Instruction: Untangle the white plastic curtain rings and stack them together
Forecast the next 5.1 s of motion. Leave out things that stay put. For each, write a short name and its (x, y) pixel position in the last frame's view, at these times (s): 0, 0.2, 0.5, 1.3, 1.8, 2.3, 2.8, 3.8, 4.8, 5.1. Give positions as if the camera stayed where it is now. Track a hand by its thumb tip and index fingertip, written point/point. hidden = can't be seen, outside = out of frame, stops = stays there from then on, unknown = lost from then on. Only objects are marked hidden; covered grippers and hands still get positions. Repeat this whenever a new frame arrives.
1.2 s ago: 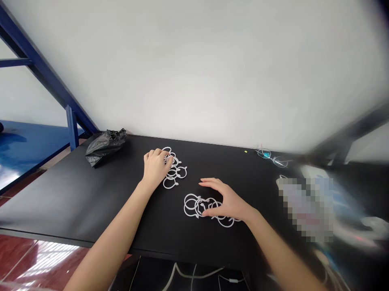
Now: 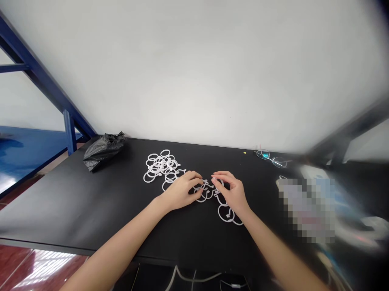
white plastic curtain ring: (218, 186) (216, 188) (211, 187) (199, 177) hidden hidden hidden hidden hidden hidden
left hand: (202, 189)/(205, 187) (203, 190)/(206, 190) (214, 195)/(215, 180) (203, 179)/(203, 171) (180, 164)/(181, 159) (203, 191)/(205, 187) (206, 190)/(201, 185) (208, 188)/(210, 184) (170, 164)/(167, 157) (185, 167)/(184, 159)
right hand: (213, 179)/(211, 178) (213, 179)/(210, 179) (212, 181)/(208, 182) (216, 177)/(213, 172) (217, 177)/(214, 175) (207, 193)/(205, 182) (214, 183)/(210, 177) (213, 185)/(210, 183) (218, 177)/(213, 177) (217, 177)/(213, 178)

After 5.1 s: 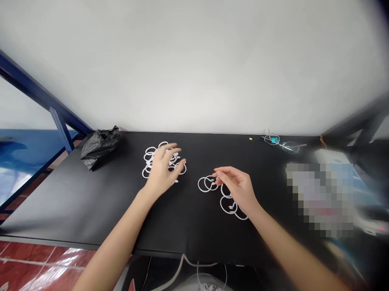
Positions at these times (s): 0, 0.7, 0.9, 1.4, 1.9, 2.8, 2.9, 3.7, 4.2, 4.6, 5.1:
white plastic curtain ring: (204, 184) (197, 180) (195, 175) (200, 178) (198, 177) (199, 180) (199, 180) hidden hidden hidden hidden
white plastic curtain ring: (211, 183) (206, 179) (198, 173) (208, 177) (213, 174) (213, 179) (213, 179) (199, 182) (202, 180) (200, 186) (198, 188)
left hand: (183, 161)/(182, 152) (201, 186)/(205, 174) (197, 181)/(202, 169) (204, 186)/(207, 176) (203, 186)/(204, 176) (204, 188)/(194, 182) (204, 188)/(193, 182) (161, 156)/(162, 152) (208, 185)/(205, 176) (201, 183)/(202, 182) (200, 182)/(203, 185)
right hand: (218, 171)/(214, 171) (217, 177)/(212, 175) (216, 178)/(211, 175) (219, 180)/(211, 174) (217, 173)/(215, 173) (213, 183)/(209, 179) (213, 183)/(209, 180) (207, 187)/(203, 186) (209, 185)/(206, 185) (207, 191)/(203, 188) (206, 196)/(204, 190)

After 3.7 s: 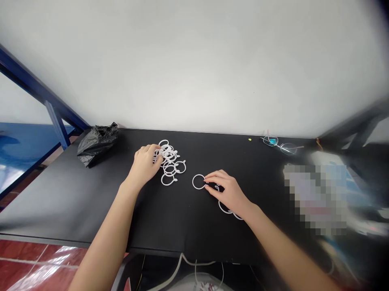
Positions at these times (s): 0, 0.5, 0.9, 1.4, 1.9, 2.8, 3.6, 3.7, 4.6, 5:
white plastic curtain ring: (226, 190) (226, 190) (225, 191) (225, 191) (224, 192) (207, 184) (207, 184) (205, 179) hidden hidden
white plastic curtain ring: (227, 205) (227, 205) (227, 205) (227, 205) (227, 205) (227, 205) (227, 205) (227, 205) (211, 190) (204, 188)
white plastic curtain ring: (239, 212) (239, 212) (239, 212) (239, 212) (239, 212) (239, 212) (239, 212) (239, 212) (218, 196) (208, 191)
left hand: (161, 154)/(162, 150) (209, 184)/(205, 176) (202, 182)/(203, 181) (201, 180)/(203, 184) (171, 152)/(167, 154) (215, 195)/(213, 183) (213, 192)/(213, 183) (211, 187)/(210, 179) (208, 186)/(208, 180) (205, 184)/(208, 181)
right hand: (207, 186)/(202, 185) (209, 185)/(207, 184) (207, 190)/(203, 187) (206, 195)/(204, 189) (215, 192)/(217, 184) (212, 181)/(203, 172) (212, 182)/(204, 169) (213, 182)/(207, 165) (218, 189)/(221, 193) (213, 183)/(213, 186)

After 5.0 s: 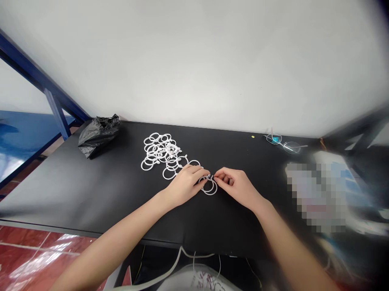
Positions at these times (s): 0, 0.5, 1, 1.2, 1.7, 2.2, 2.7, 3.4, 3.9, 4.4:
white plastic curtain ring: (206, 184) (206, 183) (206, 180) (204, 176) (203, 176) hidden hidden hidden hidden hidden
white plastic curtain ring: (210, 187) (207, 185) (208, 185) (208, 185) (208, 185) (208, 185) (209, 178) (208, 182) (211, 177) (210, 176)
left hand: (207, 179)/(210, 176) (207, 176)/(210, 174) (209, 176)/(211, 171) (213, 181)/(210, 172) (211, 179)/(209, 174) (200, 168)/(198, 156) (202, 169)/(204, 159) (212, 182)/(215, 180) (215, 182)/(216, 177) (215, 181)/(212, 182)
right hand: (215, 179)/(215, 182) (215, 182)/(209, 174) (215, 178)/(213, 177) (215, 176)/(212, 175) (216, 176)/(211, 175) (207, 185)/(209, 172) (208, 184)/(209, 171) (211, 187)/(210, 172) (216, 177)/(210, 173) (214, 177)/(208, 173)

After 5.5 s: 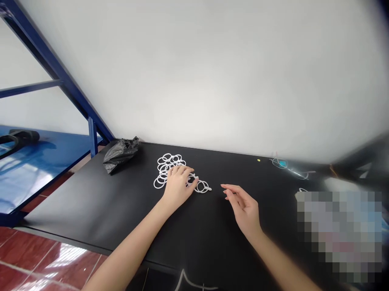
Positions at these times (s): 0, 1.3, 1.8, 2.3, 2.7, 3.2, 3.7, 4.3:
pile of white curtain rings: (174, 172) (218, 187) (215, 191) (212, 189) (213, 188) (210, 180) stops
stack of white curtain rings: hidden hidden hidden hidden (204, 186) (204, 185) (212, 185) (213, 189)
left hand: (196, 177)/(194, 172) (216, 172)/(219, 176) (209, 177)/(208, 178) (206, 198)/(205, 194) (204, 190)/(203, 190) (208, 180)/(206, 173) (206, 175)/(212, 166) (219, 189)/(221, 177)
right hand: (228, 191)/(223, 188) (216, 194)/(218, 169) (218, 203)/(218, 176) (223, 200)/(223, 202) (226, 193)/(225, 196) (228, 189)/(233, 192) (230, 188)/(234, 180) (230, 191)/(229, 186)

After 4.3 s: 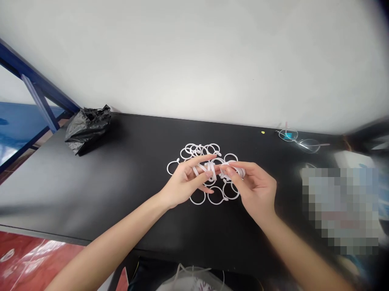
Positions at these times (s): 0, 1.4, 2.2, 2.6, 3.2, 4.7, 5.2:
stack of white curtain rings: (207, 171) (211, 169) (215, 175) (216, 177) (218, 184) (219, 197) (220, 197)
left hand: (215, 171)/(217, 155) (212, 168)/(220, 156) (211, 191)/(221, 156) (213, 179)/(227, 166) (201, 167)/(234, 177) (236, 262)/(241, 227) (238, 264)/(232, 231)
right hand: (229, 172)/(228, 167) (230, 175)/(227, 164) (233, 176)/(227, 162) (234, 175)/(232, 170) (211, 191)/(209, 170) (214, 200)/(198, 189) (212, 199)/(198, 185)

